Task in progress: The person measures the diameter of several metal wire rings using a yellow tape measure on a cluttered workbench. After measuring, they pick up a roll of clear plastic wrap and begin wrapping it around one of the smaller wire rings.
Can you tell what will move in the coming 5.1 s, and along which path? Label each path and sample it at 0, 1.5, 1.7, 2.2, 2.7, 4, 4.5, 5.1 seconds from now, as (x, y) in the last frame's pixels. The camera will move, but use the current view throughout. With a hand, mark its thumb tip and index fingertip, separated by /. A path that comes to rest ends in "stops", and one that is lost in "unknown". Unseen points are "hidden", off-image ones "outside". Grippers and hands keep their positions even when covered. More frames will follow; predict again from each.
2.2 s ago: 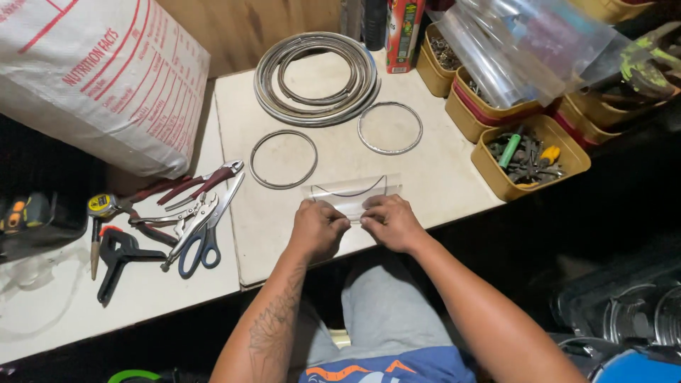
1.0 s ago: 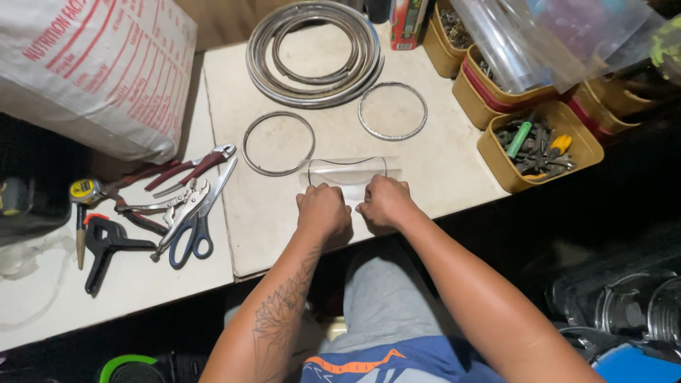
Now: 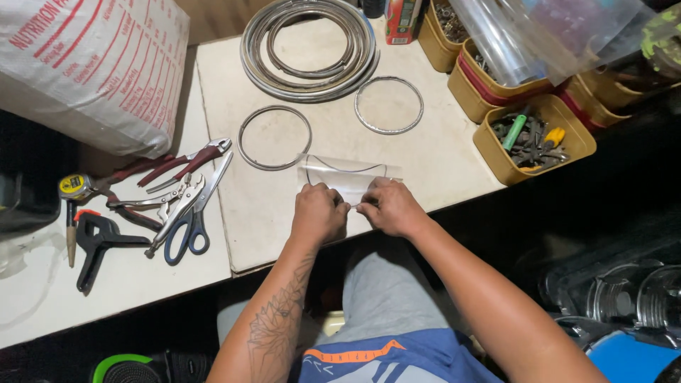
right hand: (359, 207)/(362, 205) (361, 210)/(363, 207) (359, 207)/(365, 207) (359, 204)/(368, 203) (362, 216)/(363, 209) (359, 204)/(368, 203) (362, 221)/(364, 212) (358, 211)/(368, 211)

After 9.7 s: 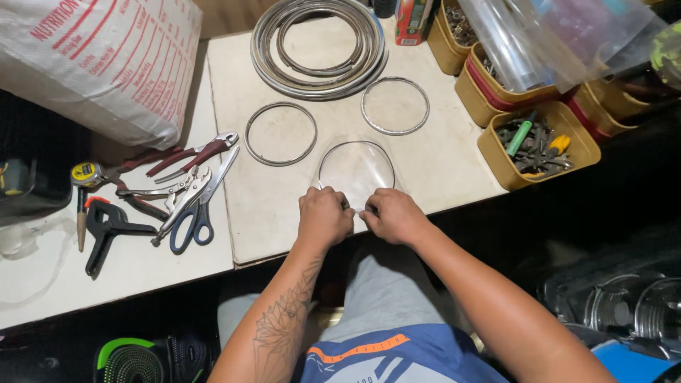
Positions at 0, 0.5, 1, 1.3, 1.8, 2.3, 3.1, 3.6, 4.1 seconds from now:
clear plastic sheet with a dark circle outline: (356, 174) (359, 172) (355, 179) (346, 184) stops
left hand: (352, 212)/(345, 210) (354, 203)/(347, 202) (355, 212)/(352, 208) (347, 221)/(343, 212) (348, 224)/(342, 210) (348, 223)/(342, 208) (347, 222)/(342, 209) (344, 219)/(337, 216) (345, 227)/(343, 224)
right hand: (363, 214)/(369, 212) (358, 213)/(375, 208) (366, 215)/(373, 209) (362, 220)/(362, 216) (360, 220)/(360, 213) (360, 221)/(361, 213) (361, 221)/(361, 213) (361, 223)/(364, 214) (363, 229)/(362, 219)

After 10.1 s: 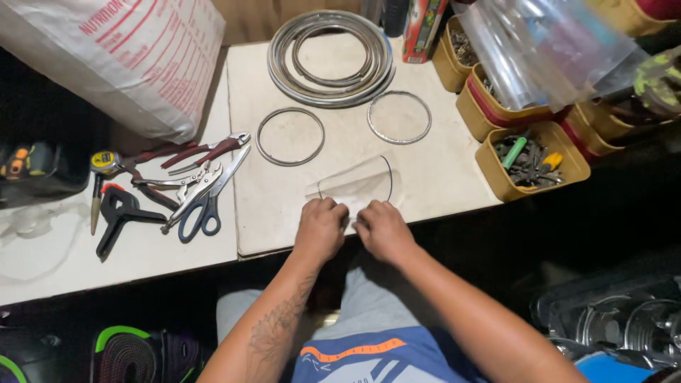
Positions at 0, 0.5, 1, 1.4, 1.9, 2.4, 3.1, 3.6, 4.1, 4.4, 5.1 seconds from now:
left hand: (347, 220)/(343, 219) (348, 221)/(342, 219) (349, 215)/(342, 216) (347, 216)/(343, 209) (348, 223)/(344, 219) (350, 215)/(344, 215) (347, 214)/(350, 203) (349, 224)/(345, 220) (352, 216)/(343, 218) (353, 213)/(344, 212) (346, 225)/(343, 223)
right hand: (358, 225)/(363, 221) (361, 229)/(363, 221) (359, 217)/(369, 219) (356, 218)/(364, 217) (364, 228)/(365, 220) (360, 218)/(368, 218) (357, 218)/(364, 216) (364, 229)/(366, 221) (360, 218)/(367, 218) (360, 219)/(369, 219) (368, 235)/(369, 223)

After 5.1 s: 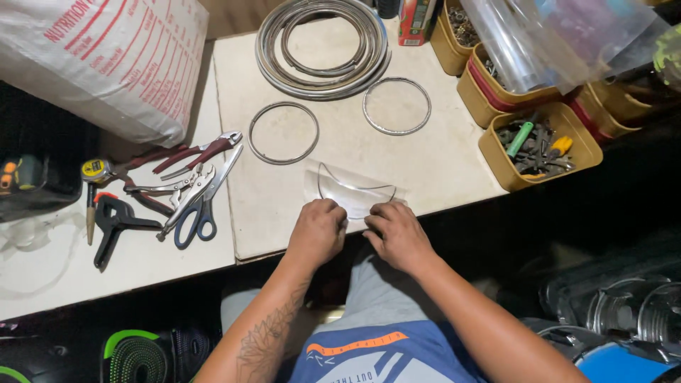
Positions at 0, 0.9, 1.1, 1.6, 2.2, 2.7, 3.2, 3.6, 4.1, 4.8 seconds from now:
clear plastic sheet with a dark circle outline: (355, 196) (356, 192) (356, 190) (356, 193) (356, 193) (355, 189) (354, 190) (356, 192) (362, 186) (364, 179)
left hand: (343, 225)/(340, 223) (348, 216)/(343, 216) (349, 215)/(342, 214) (349, 223)/(347, 221) (354, 221)/(348, 219) (354, 217)/(348, 215) (352, 221)/(349, 219) (352, 230)/(351, 223) (355, 222)/(350, 220) (350, 216)/(354, 211)
right hand: (367, 234)/(367, 221) (360, 221)/(367, 221) (358, 221)/(368, 220) (362, 238)/(364, 224) (366, 224)/(369, 220) (364, 218)/(372, 218) (363, 233)/(365, 222) (367, 234)/(367, 224) (368, 225)/(372, 223) (363, 223)/(367, 216)

